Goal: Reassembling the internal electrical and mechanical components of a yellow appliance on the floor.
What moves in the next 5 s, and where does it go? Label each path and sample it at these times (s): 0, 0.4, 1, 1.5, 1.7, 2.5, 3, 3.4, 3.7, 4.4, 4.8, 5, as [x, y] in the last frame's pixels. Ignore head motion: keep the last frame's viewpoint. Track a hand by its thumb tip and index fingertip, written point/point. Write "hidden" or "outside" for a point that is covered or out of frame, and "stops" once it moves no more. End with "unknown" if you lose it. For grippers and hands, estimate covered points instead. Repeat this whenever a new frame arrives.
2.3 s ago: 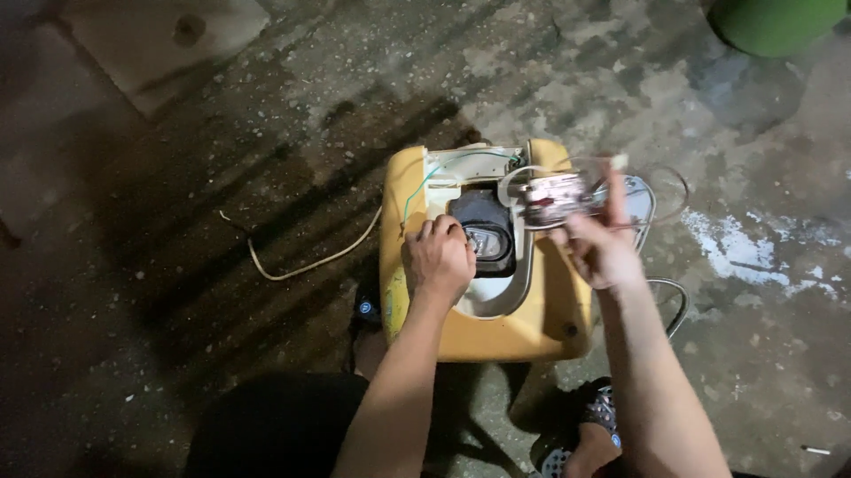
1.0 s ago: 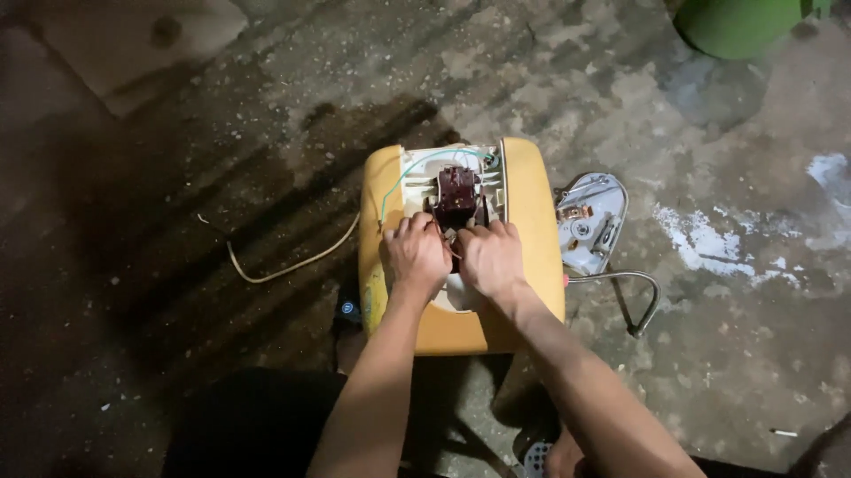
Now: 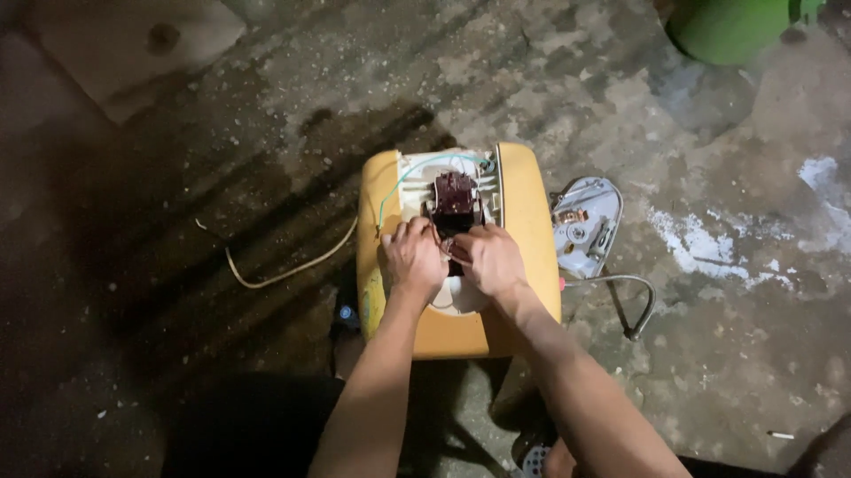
left hand: [438, 250]/[436, 246] [442, 249]/[436, 246] [437, 255]/[439, 244] [428, 243]/[427, 228] [437, 251]/[441, 237] [447, 248]/[443, 232] [443, 221]/[423, 204] [442, 213]/[475, 173] [440, 209]/[465, 174] [447, 215]/[467, 166] [449, 211]/[459, 165] [450, 210]/[459, 166]
right hand: [460, 259]/[456, 248] [464, 250]/[464, 251] [462, 255]/[463, 249] [462, 247]/[463, 246] [461, 248]/[464, 247] [462, 247]/[465, 248] [463, 246]/[463, 246] [467, 242]/[462, 241] [462, 240]/[464, 246] [459, 245]/[464, 245] [464, 245]/[467, 247] [467, 243]/[468, 247]

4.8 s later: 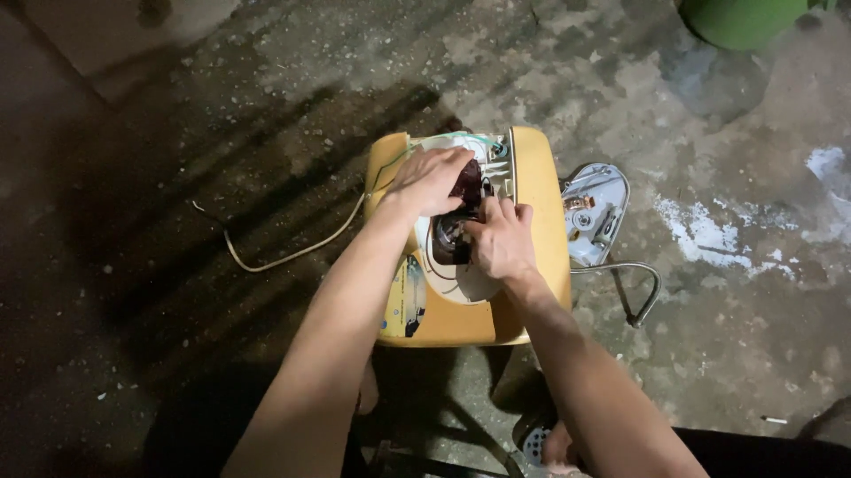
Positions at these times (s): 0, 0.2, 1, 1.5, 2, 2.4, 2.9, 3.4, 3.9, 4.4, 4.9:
left hand: [458, 200]/[470, 151] [459, 199]/[471, 152] [470, 196]/[477, 170] [441, 232]/[443, 235] [454, 224]/[450, 233] [453, 222]/[450, 233] [456, 247]/[452, 239] [456, 248]/[452, 237] [452, 232]/[453, 228] [456, 224]/[452, 230] [450, 225]/[452, 228]

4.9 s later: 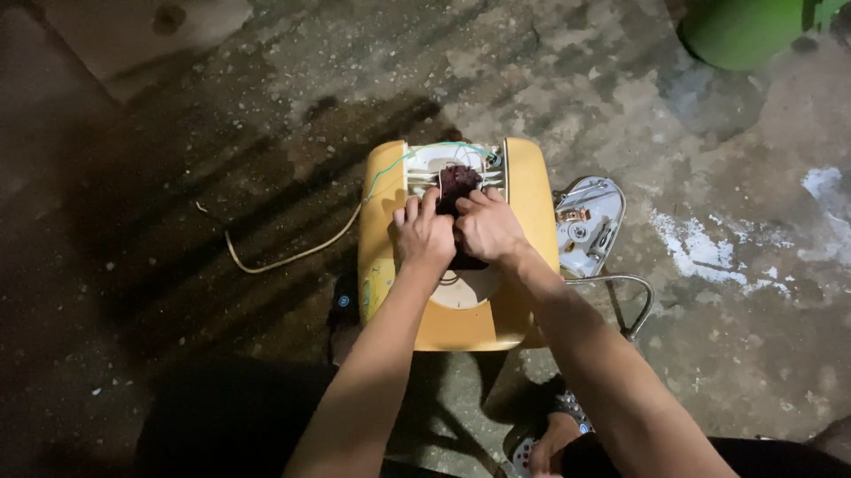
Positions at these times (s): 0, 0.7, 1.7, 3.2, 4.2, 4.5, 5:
left hand: [445, 224]/[447, 228] [452, 219]/[450, 217] [463, 223]/[453, 230] [450, 237]/[443, 226] [445, 237]/[445, 234] [445, 228]/[441, 233] [443, 225]/[440, 232]
right hand: [455, 231]/[466, 229] [465, 229]/[466, 230] [478, 227]/[483, 229] [461, 245]/[464, 247] [464, 245]/[465, 246] [474, 244]/[474, 240] [474, 226]/[481, 230]

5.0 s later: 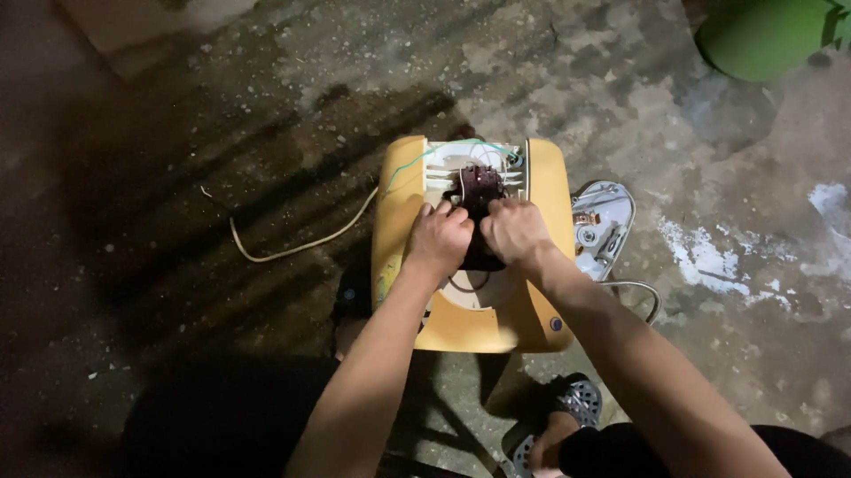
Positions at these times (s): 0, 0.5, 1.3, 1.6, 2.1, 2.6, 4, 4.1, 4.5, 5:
left hand: [465, 225]/[461, 232] [476, 233]/[461, 230] [476, 237]/[460, 234] [429, 215]/[430, 209] [457, 238]/[457, 232] [472, 237]/[466, 227] [461, 225]/[462, 233] [461, 224]/[462, 232] [470, 224]/[463, 230] [460, 230]/[455, 218]
right hand: [494, 226]/[500, 231] [485, 241]/[486, 223] [487, 237]/[488, 235] [493, 238]/[487, 232] [492, 236]/[487, 228] [493, 233]/[486, 226] [485, 236]/[488, 240] stops

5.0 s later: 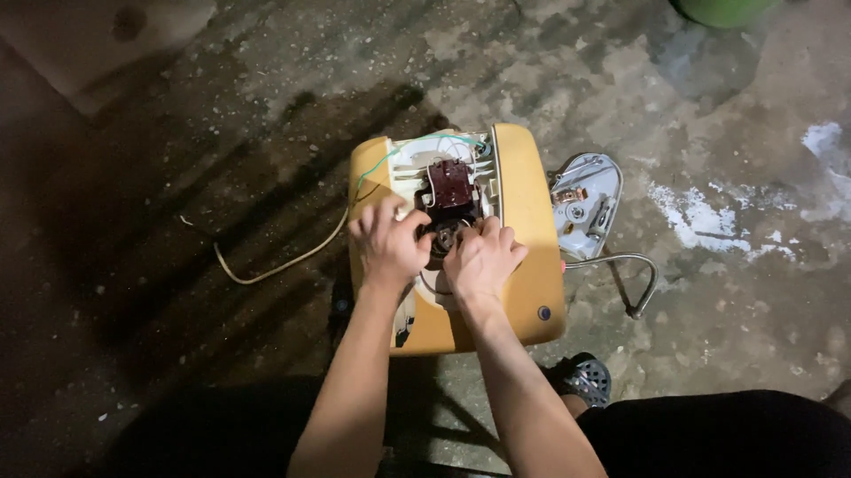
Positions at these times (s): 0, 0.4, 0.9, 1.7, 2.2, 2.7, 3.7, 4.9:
left hand: [432, 232]/[423, 221] [442, 242]/[419, 212] [432, 229]/[422, 214] [430, 232]/[437, 229] [447, 234]/[443, 238] [441, 233]/[444, 238] [440, 234]/[440, 234] [440, 225]/[438, 233]
right hand: [458, 241]/[461, 242] [459, 248]/[464, 244] [466, 241]/[473, 239] [465, 244]/[471, 243] [466, 242]/[470, 244] [473, 241]/[479, 246] [486, 239]/[482, 233] [483, 258]/[472, 249]

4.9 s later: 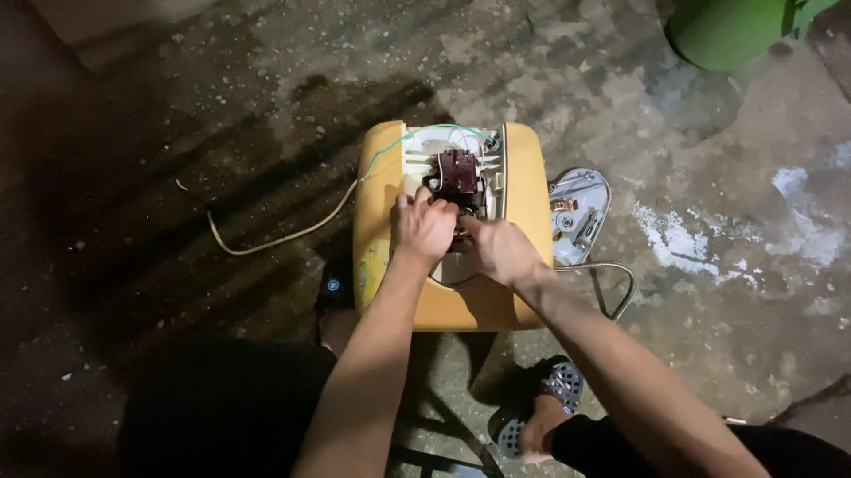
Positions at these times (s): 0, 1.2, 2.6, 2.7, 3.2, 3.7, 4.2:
left hand: [448, 214]/[444, 221] [449, 215]/[449, 220] [427, 213]/[430, 210] [435, 211]/[430, 202] [440, 215]/[419, 181] [435, 211]/[420, 181] [432, 215]/[418, 184]
right hand: [485, 249]/[476, 240] [473, 223]/[478, 231] [466, 235]/[475, 230] [469, 236]/[478, 232] [477, 227]/[483, 232] stops

